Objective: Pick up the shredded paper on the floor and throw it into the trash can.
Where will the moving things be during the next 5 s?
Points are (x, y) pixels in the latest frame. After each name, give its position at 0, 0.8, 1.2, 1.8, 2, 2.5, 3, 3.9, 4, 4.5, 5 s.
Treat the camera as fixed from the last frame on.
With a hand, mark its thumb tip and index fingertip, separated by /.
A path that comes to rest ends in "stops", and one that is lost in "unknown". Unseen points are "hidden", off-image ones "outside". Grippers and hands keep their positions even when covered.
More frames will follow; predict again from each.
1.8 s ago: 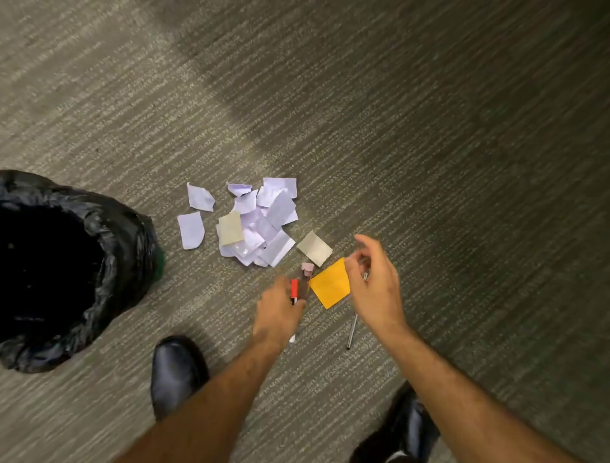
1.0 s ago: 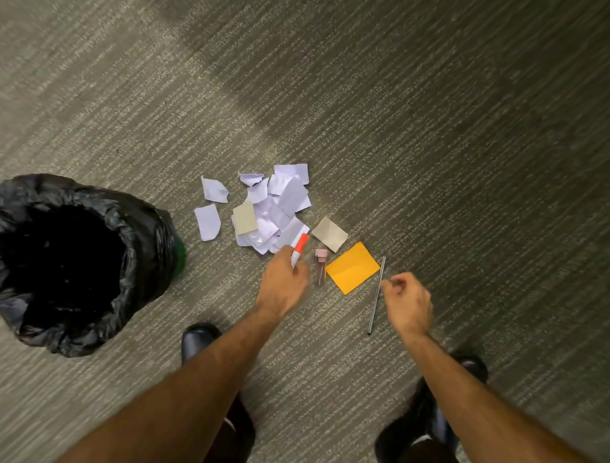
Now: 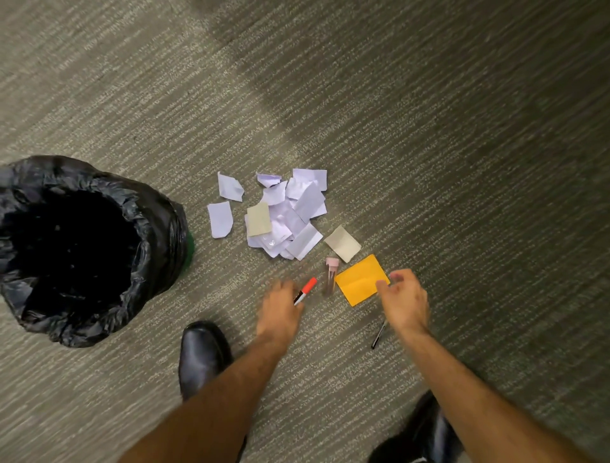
thin gray pen: (384, 326) (351, 311) stops
small bunch of white paper scraps: (275, 232) (275, 232) (274, 228) (243, 234) (243, 239) (133, 244) (134, 254) stops
bunch of white paper scraps: (305, 204) (296, 211) (312, 225) (277, 225) (288, 219) (148, 192) (137, 234) (127, 232) stops
large bunch of white paper scraps: (220, 219) (220, 219) (220, 219) (220, 219) (220, 219) (220, 219) (220, 219) (220, 219) (225, 211) (223, 192) (247, 188)
left hand: (303, 303)/(297, 289) (282, 217)/(249, 198) (268, 230)/(260, 211) (242, 233)/(237, 218) (241, 233)/(235, 218) (87, 229)/(70, 214) (51, 264)/(36, 249) (226, 216)/(202, 201) (225, 222)/(206, 204) (214, 200)/(218, 205) (235, 189)/(236, 180)
right hand: (380, 281)/(391, 275) (303, 207)/(299, 203) (320, 234)/(318, 230) (295, 237)/(295, 237) (300, 230)/(312, 226) (140, 200)/(136, 197) (101, 254)/(109, 215) (305, 198)/(315, 183) (306, 198)/(313, 184) (307, 191)/(313, 167) (305, 176)/(307, 174)

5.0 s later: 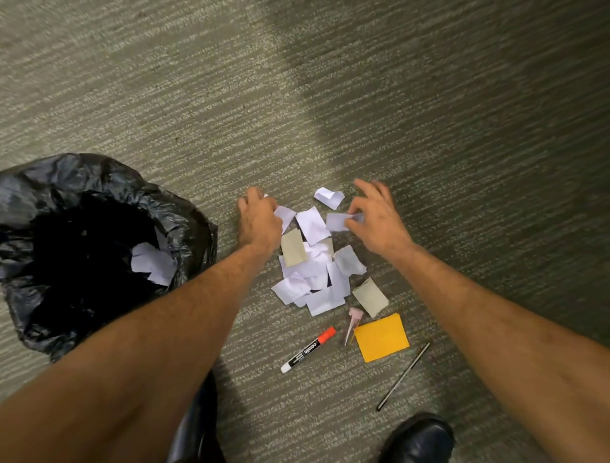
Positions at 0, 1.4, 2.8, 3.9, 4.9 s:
large bunch of white paper scraps: (282, 216) (292, 255) (105, 247) (148, 262) (148, 262)
few white paper scraps: (341, 221) (318, 281) (205, 250) (155, 265) (155, 265)
crumpled white paper scraps: hidden (291, 302) (291, 302) (296, 289) (283, 252)
white and beige paper scraps: (350, 261) (350, 261) (350, 261) (350, 277) (325, 297)
left hand: (273, 217)/(274, 207) (265, 262)/(284, 237) (59, 277)/(31, 247) (288, 309)/(282, 276) (285, 273)/(276, 256)
right hand: (350, 221)/(352, 219) (329, 282)/(323, 279) (190, 270)/(184, 258) (361, 279)/(370, 260) (335, 297)/(328, 294)

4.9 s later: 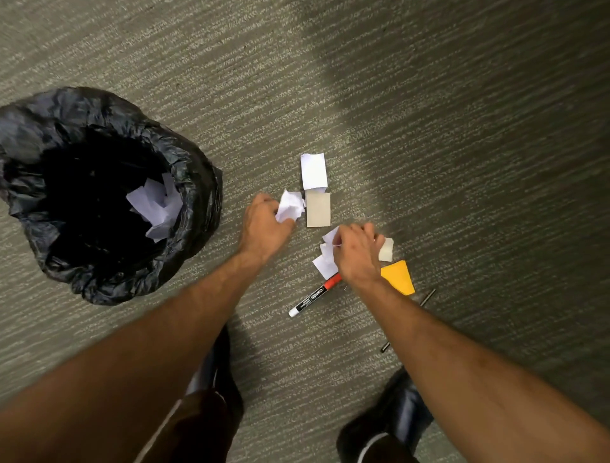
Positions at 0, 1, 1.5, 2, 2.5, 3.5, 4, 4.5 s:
crumpled white paper scraps: (290, 206) (285, 212) (316, 184) (311, 184) (294, 224) (284, 234) (148, 188) (152, 203)
white and beige paper scraps: (332, 244) (318, 222) (385, 223) (410, 226) (372, 249) (327, 267) (223, 202) (157, 209)
left hand: (291, 220)/(282, 204) (287, 210)/(282, 197) (324, 199)/(307, 175) (311, 187)/(303, 176) (299, 223)/(291, 221) (283, 240)/(272, 243) (119, 182)/(111, 197) (92, 179)/(59, 171)
right hand: (342, 244)/(334, 241) (324, 216)/(325, 210) (389, 223)/(390, 217) (412, 225)/(417, 216) (377, 249)/(383, 241) (331, 261)/(339, 257) (202, 192)/(199, 181) (167, 188)/(185, 166)

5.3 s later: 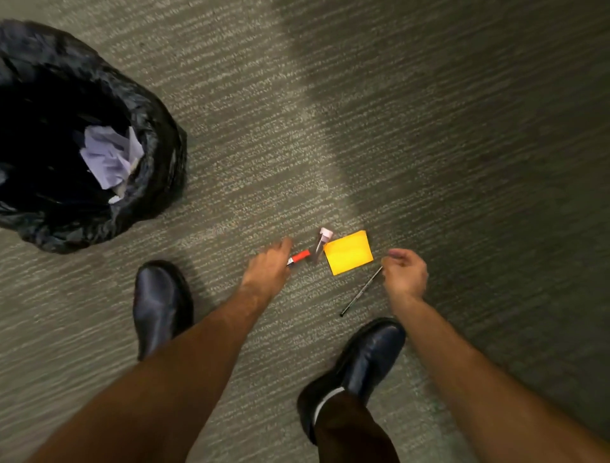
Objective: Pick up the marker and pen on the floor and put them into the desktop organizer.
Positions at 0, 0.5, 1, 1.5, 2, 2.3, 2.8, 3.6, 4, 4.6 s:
marker with red cap: (291, 261) (275, 219) (339, 164) hidden hidden hidden hidden hidden hidden hidden
thin gray pen: (365, 288) (369, 285) outside hidden hidden hidden hidden hidden hidden hidden
left hand: (289, 270)/(288, 247) (279, 220)/(284, 222) (371, 154)/(390, 155) unknown
right hand: (385, 263)/(385, 255) (356, 282)/(370, 294) (508, 232)/(490, 246) unknown

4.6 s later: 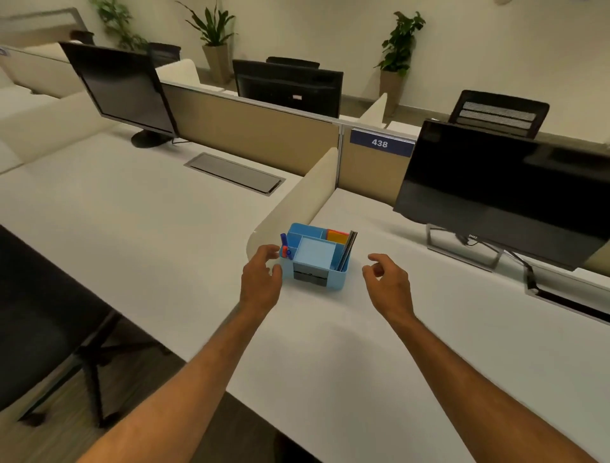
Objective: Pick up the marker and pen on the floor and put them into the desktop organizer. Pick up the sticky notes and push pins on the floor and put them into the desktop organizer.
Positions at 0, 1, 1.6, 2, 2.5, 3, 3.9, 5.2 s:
orange sticky note pad: outside outside outside outside outside outside outside (333, 224)
small pink clip: outside outside outside outside outside outside outside (288, 197)
left hand: (277, 267)/(277, 251) outside outside outside outside outside outside (292, 209)/(295, 195)
right hand: (366, 267)/(371, 255) outside outside outside outside outside outside (344, 214)/(342, 217)

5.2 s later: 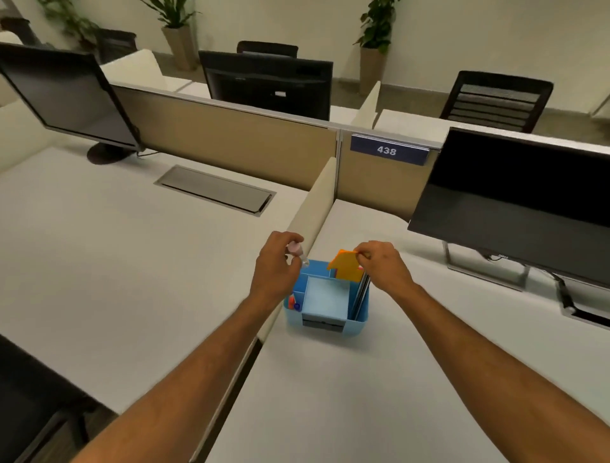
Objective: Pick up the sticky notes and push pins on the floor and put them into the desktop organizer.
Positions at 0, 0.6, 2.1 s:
left hand: (298, 256)/(301, 240) (310, 257)/(314, 250) (304, 284)/(303, 275)
right hand: (360, 252)/(356, 253) (354, 266)/(357, 257) (360, 277)/(361, 273)

